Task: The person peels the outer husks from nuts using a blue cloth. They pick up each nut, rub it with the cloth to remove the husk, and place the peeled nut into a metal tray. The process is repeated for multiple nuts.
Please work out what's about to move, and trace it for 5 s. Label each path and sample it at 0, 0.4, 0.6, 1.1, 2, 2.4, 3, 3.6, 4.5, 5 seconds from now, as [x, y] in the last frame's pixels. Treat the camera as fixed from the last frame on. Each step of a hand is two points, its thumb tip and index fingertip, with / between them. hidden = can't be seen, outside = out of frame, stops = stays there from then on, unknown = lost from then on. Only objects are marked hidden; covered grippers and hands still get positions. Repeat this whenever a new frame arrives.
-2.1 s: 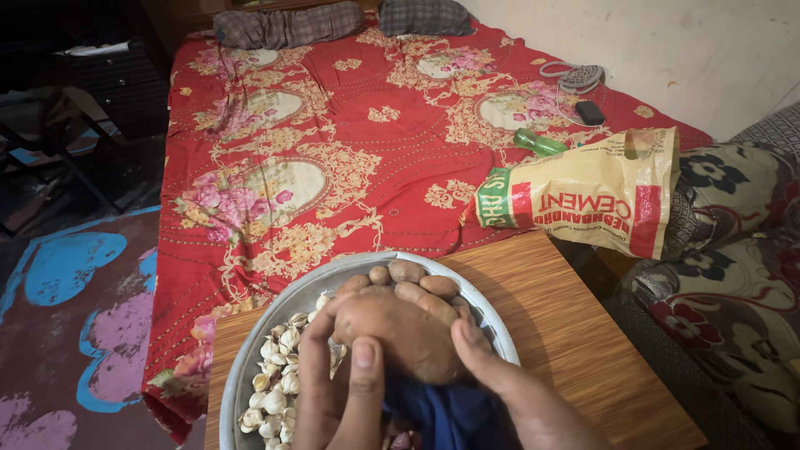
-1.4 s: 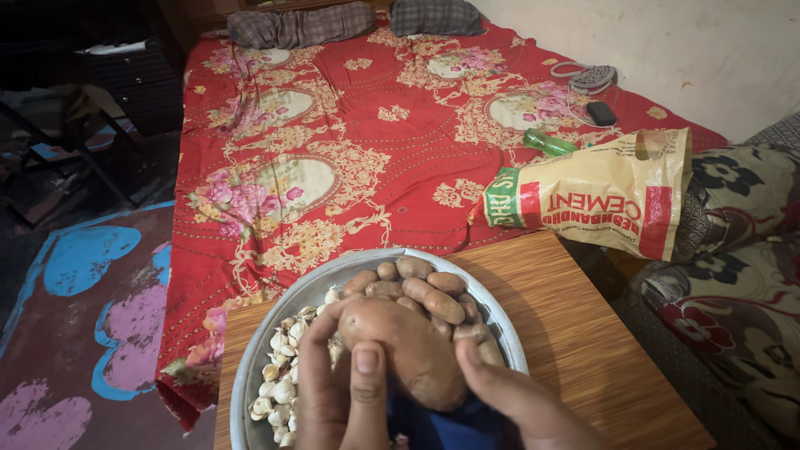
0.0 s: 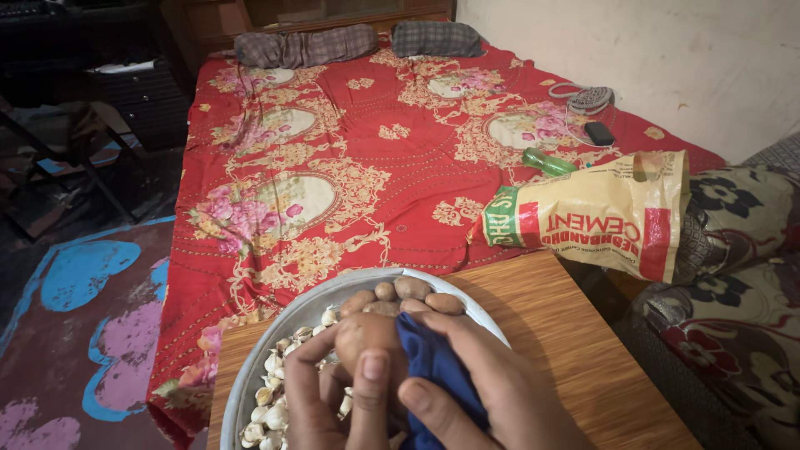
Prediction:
large brown potato: [371, 350] [366, 346] [382, 361] [405, 373] [431, 435] [407, 419] [408, 417] [409, 416] [366, 350] [345, 361]
blue cloth: [438, 375] [444, 399] [436, 434] [484, 442] outside outside [395, 410] [440, 376] [422, 360] [419, 368]
left hand: [374, 353]/[340, 333] [339, 348]/[312, 324] [360, 346]/[333, 321] [382, 368]/[340, 338] outside/[431, 385] outside/[405, 375] [403, 404]/[396, 384] [393, 419]/[400, 381] [404, 381]/[349, 321] [392, 374]/[347, 331]
right hand: [408, 390]/[413, 317] [428, 426]/[414, 391] [451, 448]/[439, 419] [515, 420]/[462, 388] [461, 446]/[432, 439] [451, 425]/[427, 410] [410, 443]/[378, 406] [421, 362]/[410, 334] [416, 357]/[395, 313] [416, 345]/[392, 317]

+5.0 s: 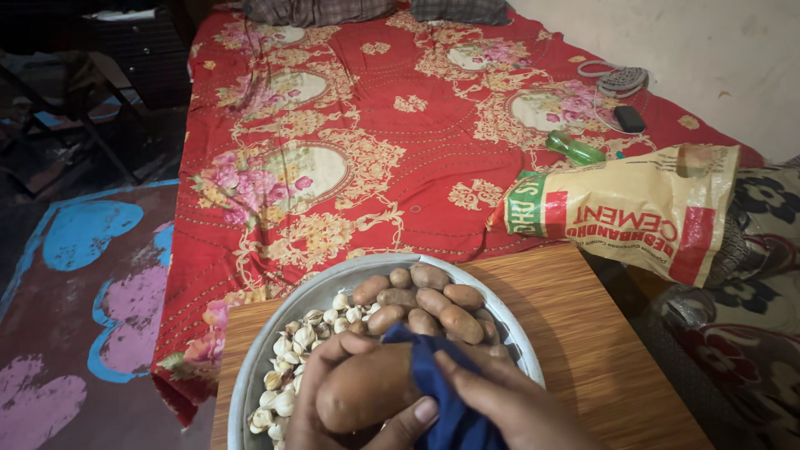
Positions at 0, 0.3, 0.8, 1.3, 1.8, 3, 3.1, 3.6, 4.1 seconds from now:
large brown potato: [371, 386] [374, 383] [378, 397] [337, 403] [397, 404] [354, 428] [343, 415] [413, 379] [435, 384]
blue cloth: [450, 394] [458, 394] [436, 406] [423, 449] [456, 425] outside outside [476, 438] [481, 385]
left hand: [425, 405]/[373, 350] [420, 399]/[365, 348] [404, 407]/[378, 374] [295, 361]/[340, 352] [402, 396]/[404, 372] [320, 383]/[351, 369] [296, 368]/[350, 361] [334, 334]/[390, 339] [464, 432]/[410, 366]
right hand: [450, 370]/[419, 330] [462, 350]/[440, 339] [433, 406]/[414, 370] outside/[400, 422] [448, 432]/[441, 356] outside outside [464, 434]/[451, 368] [487, 354]/[454, 331]

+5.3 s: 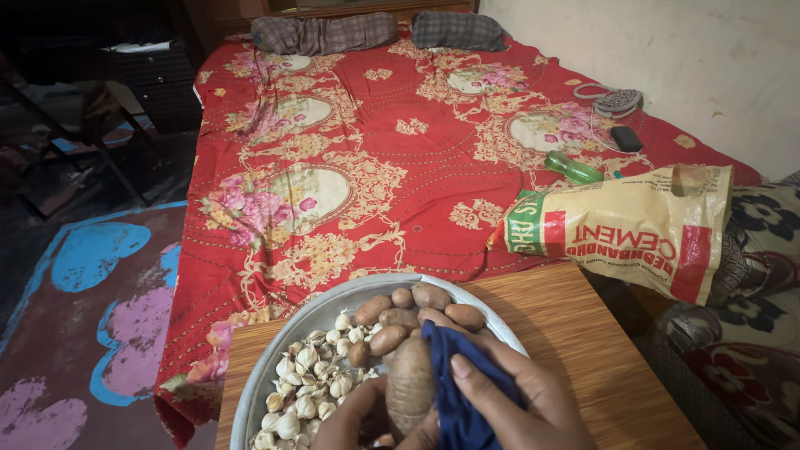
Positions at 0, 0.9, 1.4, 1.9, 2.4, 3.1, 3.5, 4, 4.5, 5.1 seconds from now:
large brown potato: [412, 385] [391, 398] [382, 415] [403, 412] [406, 430] [432, 448] [420, 448] [414, 444] [397, 440] [428, 443]
blue cloth: [465, 385] outside outside outside outside outside outside [474, 446] outside outside
left hand: [437, 418]/[413, 380] [426, 435]/[383, 392] [426, 432]/[369, 375] [443, 445]/[395, 374] outside/[378, 398] outside/[409, 400] outside/[403, 390] outside/[398, 405] outside/[381, 411] outside/[417, 405]
right hand: [458, 366]/[436, 333] outside outside/[448, 410] [443, 427]/[413, 369] [469, 406]/[456, 369] [467, 422]/[447, 396] [456, 422]/[436, 393] [453, 419]/[433, 390] [473, 405]/[451, 381] outside/[460, 430]

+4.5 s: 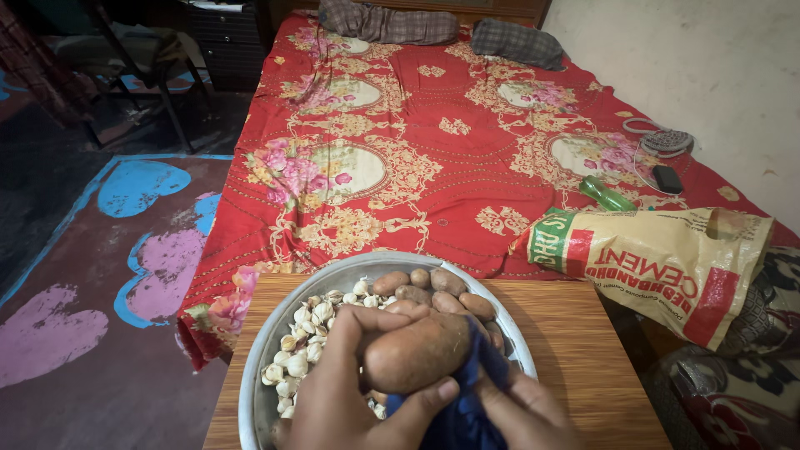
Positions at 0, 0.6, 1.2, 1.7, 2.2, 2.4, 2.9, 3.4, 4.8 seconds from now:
large brown potato: [418, 354] [440, 367] [426, 367] [412, 395] [437, 367] [443, 371] [488, 282] [479, 264] [380, 293]
blue cloth: [460, 400] [481, 408] [489, 381] [482, 417] [493, 426] [519, 389] [562, 342] [547, 371] [458, 413]
left hand: [449, 386]/[407, 330] [458, 414]/[435, 339] [455, 417]/[413, 346] [444, 427]/[413, 371] [441, 390]/[418, 369] [445, 394]/[439, 379] [495, 307]/[489, 285] [447, 249]/[487, 246] [318, 266]/[403, 287]
right hand: [478, 362]/[460, 342] [473, 406]/[460, 384] [488, 389]/[470, 344] [488, 405]/[473, 377] [493, 406]/[485, 354] [512, 384]/[499, 335] [576, 335]/[579, 255] [593, 393]/[535, 284] [461, 412]/[437, 359]

